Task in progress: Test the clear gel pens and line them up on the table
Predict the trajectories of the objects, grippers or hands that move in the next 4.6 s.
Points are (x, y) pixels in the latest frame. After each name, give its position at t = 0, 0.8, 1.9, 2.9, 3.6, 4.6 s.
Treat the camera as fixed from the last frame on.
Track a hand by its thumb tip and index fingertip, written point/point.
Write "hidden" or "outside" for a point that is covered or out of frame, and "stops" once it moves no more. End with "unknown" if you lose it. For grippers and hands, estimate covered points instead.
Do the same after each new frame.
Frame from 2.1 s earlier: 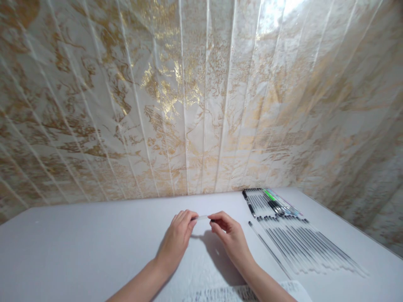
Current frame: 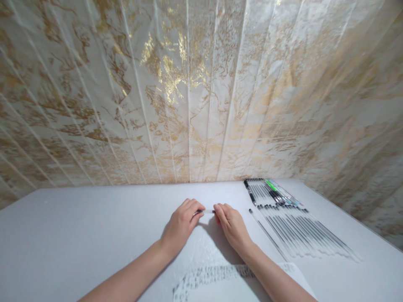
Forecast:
clear gel pen: (203, 212) (202, 211) (201, 204) (220, 264) (202, 270) (202, 268)
sheet of paper with scribbles: (236, 287) (236, 287) (236, 287) (236, 287) outside (221, 300)
left hand: (201, 213)/(204, 215) (200, 212)/(203, 214) (205, 207)/(206, 208) (190, 269)/(192, 268) (170, 260)/(173, 262) (170, 258)/(173, 264)
right hand: (214, 206)/(216, 220) (215, 205)/(216, 215) (211, 206)/(208, 213) (189, 258)/(188, 269) (178, 271)/(187, 279) (180, 272)/(186, 280)

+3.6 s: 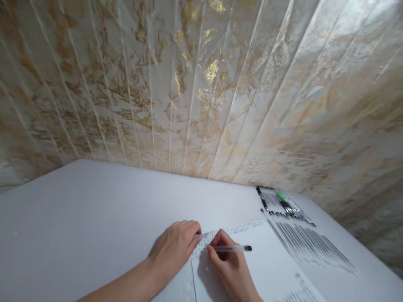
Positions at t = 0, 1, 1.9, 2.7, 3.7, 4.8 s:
clear gel pen: (229, 248) (228, 247) (229, 247) (229, 248) (245, 255) (230, 276)
left hand: (198, 237)/(200, 240) (198, 236)/(199, 241) (197, 237)/(199, 240) (197, 236)/(199, 240) (198, 238)/(204, 221) (201, 224)/(204, 235)
right hand: (208, 246)/(216, 253) (209, 247)/(214, 254) (209, 248)/(214, 254) (210, 249)/(215, 254) (222, 241)/(221, 241) (212, 260)/(208, 261)

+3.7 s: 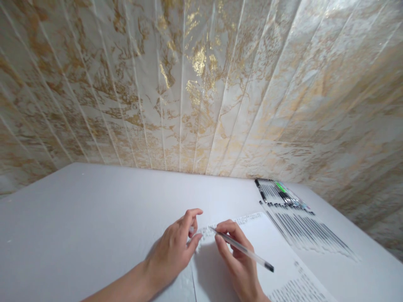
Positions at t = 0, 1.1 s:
clear gel pen: (242, 248) (226, 271)
left hand: (196, 235)/(201, 217) (197, 221)/(200, 232)
right hand: (219, 236)/(218, 236) (208, 256)/(203, 258)

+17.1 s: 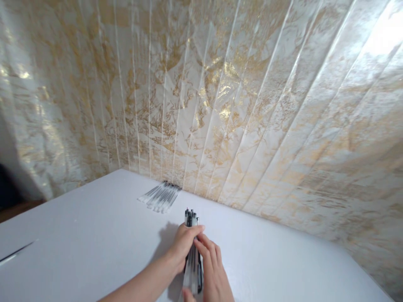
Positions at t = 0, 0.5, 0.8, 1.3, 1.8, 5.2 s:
bunch of assorted pens: (193, 252) (132, 244) (143, 236) (143, 236) (140, 231) (142, 246)
left hand: (207, 227)/(199, 234) (152, 228)/(149, 218) (160, 231)/(157, 218) (150, 222)/(142, 210) (155, 233)/(146, 212) (151, 223)/(145, 226)
right hand: (183, 287)/(193, 243) (202, 266)/(200, 250) (205, 264)/(203, 247) (206, 259)/(205, 244) (204, 270)/(198, 251) (243, 290)/(231, 272)

